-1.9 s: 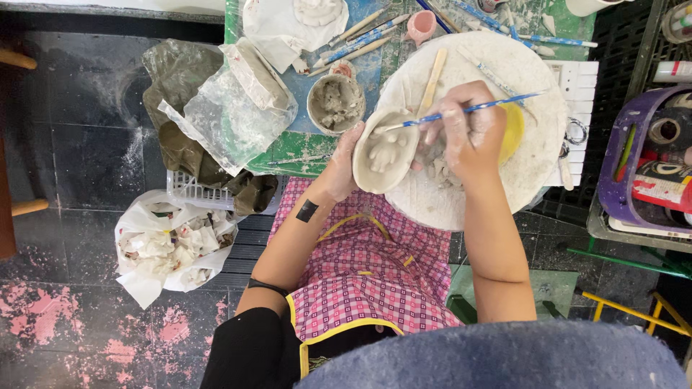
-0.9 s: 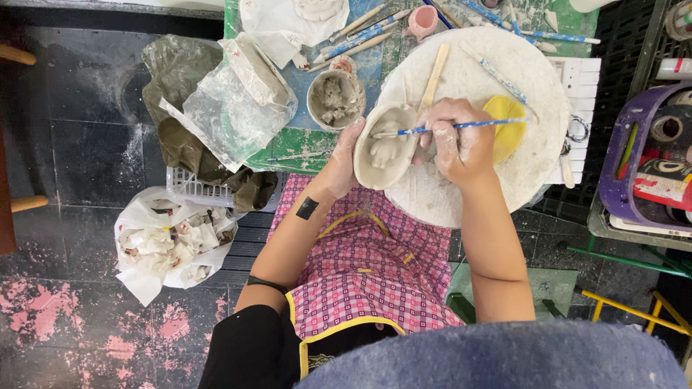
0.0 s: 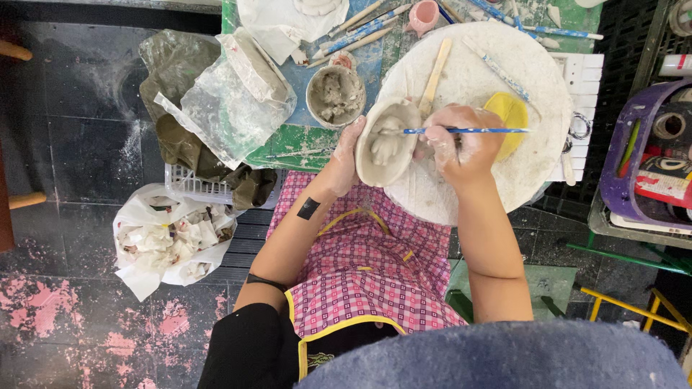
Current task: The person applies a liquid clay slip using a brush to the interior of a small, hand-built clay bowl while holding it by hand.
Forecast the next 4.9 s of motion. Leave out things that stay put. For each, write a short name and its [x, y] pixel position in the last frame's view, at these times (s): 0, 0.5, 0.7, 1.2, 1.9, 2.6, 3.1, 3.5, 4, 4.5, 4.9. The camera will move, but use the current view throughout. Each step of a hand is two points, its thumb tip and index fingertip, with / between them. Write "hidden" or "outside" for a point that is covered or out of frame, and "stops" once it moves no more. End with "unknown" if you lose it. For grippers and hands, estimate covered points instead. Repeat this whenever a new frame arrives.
thin blue paintbrush: [455, 131] [455, 141] [460, 154] [477, 145] [467, 140] [485, 139] [463, 143] [494, 161] [430, 217] [408, 221] [415, 226]
left hand: [360, 117]/[395, 124] [362, 120]/[393, 124] [363, 120]/[395, 125] [364, 119]/[405, 121] [362, 122]/[395, 124] [352, 112]/[400, 111] [356, 122]/[387, 122] [347, 129]/[380, 109] [351, 151]/[373, 99] [349, 159]/[364, 103] [350, 159]/[365, 102]
right hand: [429, 125]/[435, 126] [449, 130]/[443, 130] [444, 147]/[440, 142] [477, 141]/[467, 134] [463, 136]/[452, 130] [472, 137]/[469, 126] [446, 136]/[440, 134] [467, 160]/[477, 154] [417, 201]/[438, 204] [392, 206]/[410, 212] [399, 206]/[417, 217]

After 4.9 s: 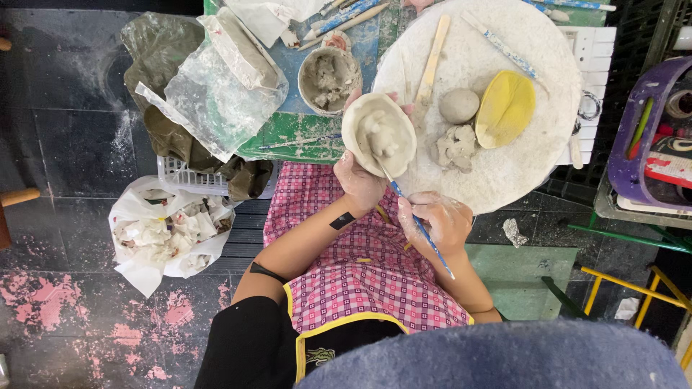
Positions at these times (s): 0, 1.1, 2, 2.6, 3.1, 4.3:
thin blue paintbrush: [415, 218] [415, 215] [443, 208] [486, 166] [373, 49] [452, 207]
left hand: [344, 151]/[360, 87] [349, 153]/[360, 87] [345, 147]/[358, 85] [348, 144]/[369, 87] [354, 140]/[387, 111] [342, 137]/[371, 83]
right hand: [398, 198]/[417, 210] [398, 196]/[418, 207] [424, 203]/[439, 200] [474, 151]/[473, 146] [334, 57]/[345, 42] [449, 198]/[454, 195]

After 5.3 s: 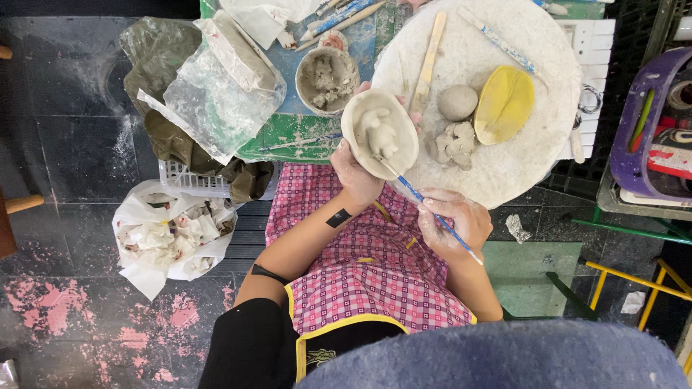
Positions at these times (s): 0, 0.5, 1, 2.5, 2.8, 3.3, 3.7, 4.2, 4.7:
thin blue paintbrush: [429, 210] [438, 215] [438, 221] [418, 221] [414, 220] [433, 227] [422, 215] [439, 223] [435, 215]
left hand: [342, 137]/[367, 84] [344, 142]/[367, 86] [346, 146]/[365, 88] [351, 158]/[360, 93] stops
right hand: [420, 200]/[431, 203] [430, 206]/[443, 206] [427, 209]/[439, 210] [411, 209]/[419, 212] [411, 212]/[416, 212] [431, 218]/[437, 219] [418, 207]/[426, 206] [435, 216]/[444, 214] [434, 207]/[441, 206]

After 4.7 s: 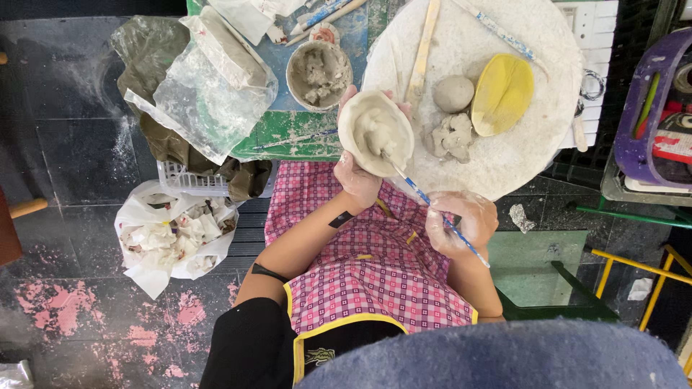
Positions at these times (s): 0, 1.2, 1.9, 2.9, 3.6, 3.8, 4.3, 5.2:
thin blue paintbrush: [436, 210] [438, 209] [444, 208] [457, 210] [454, 211] [437, 207] stops
left hand: [344, 155]/[353, 86] [338, 144]/[353, 82] [340, 150]/[354, 84] [346, 154]/[356, 86] [336, 135]/[355, 80] [332, 128]/[355, 75] stops
right hand: [435, 202]/[442, 201] [430, 203]/[438, 201] [434, 202]/[443, 199] [444, 198]/[457, 196] [439, 204]/[452, 202] [428, 201]/[437, 199] stops

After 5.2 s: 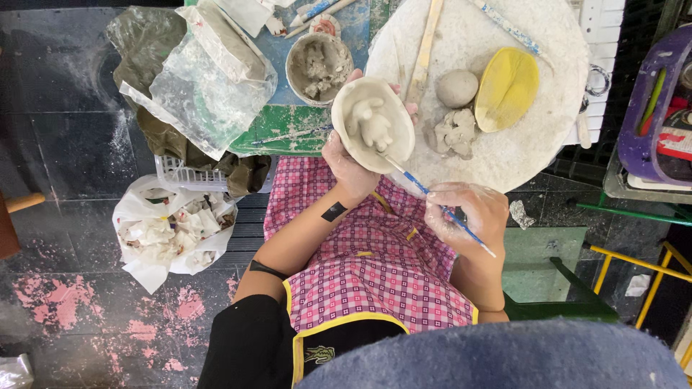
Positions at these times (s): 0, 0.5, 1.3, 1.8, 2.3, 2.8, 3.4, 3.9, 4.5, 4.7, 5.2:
small oval clay bowl: [373, 124] [374, 125] [375, 129] [378, 131] [379, 130] [377, 127] [380, 128] [379, 127] [385, 131] stops
thin blue paintbrush: [438, 204] [426, 208] [447, 205] [447, 203] [458, 207] [438, 187] [447, 194] [489, 184] [470, 201] [465, 205] [475, 196]
left hand: [334, 122]/[359, 70] [331, 125]/[360, 71] [335, 133]/[363, 75] [344, 142]/[364, 79] [343, 140]/[366, 78] [339, 124]/[365, 72] [342, 126]/[371, 72] [331, 118]/[357, 67] [340, 129]/[362, 71] [342, 135]/[359, 74] [346, 139]/[352, 78]
right hand: [429, 198]/[437, 195] [420, 206]/[429, 204] [432, 207]/[440, 197] [437, 208]/[441, 196] [445, 202]/[453, 199] [439, 181]/[431, 180] [444, 184]/[442, 183] [485, 179]/[492, 176] [464, 198]/[458, 193] [457, 199]/[454, 197] [471, 192]/[467, 188]

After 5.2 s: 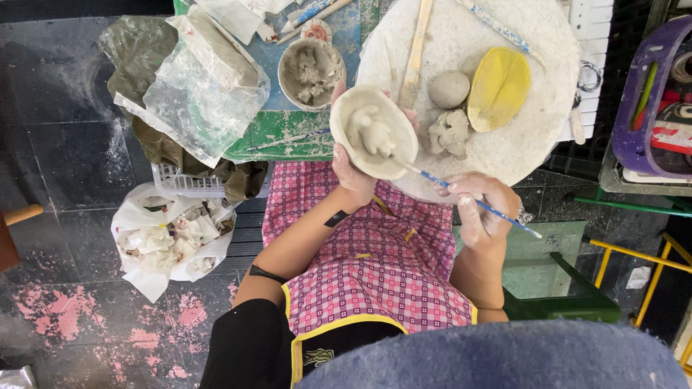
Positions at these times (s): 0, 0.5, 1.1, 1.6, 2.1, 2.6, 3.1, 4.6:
small oval clay bowl: [374, 133] [363, 124] [363, 128] [365, 131] [357, 141] [365, 114] [373, 95] [366, 98]
thin blue paintbrush: [465, 197] [499, 193] [496, 196] [503, 175] [587, 117] [535, 134] [486, 151] [441, 175]
left hand: [334, 144]/[340, 83] [318, 106]/[362, 64] [326, 99]/[375, 69] [327, 100]/[381, 70] [321, 107]/[373, 86] [325, 94]/[375, 78] [327, 80]/[366, 49] [322, 78]/[376, 52]
right hand: [461, 193]/[458, 188] [507, 197]/[510, 186] [506, 203]/[510, 191] [508, 182]/[518, 178] [582, 95]/[586, 100] outside [513, 152]/[505, 148] [452, 177]/[449, 174]

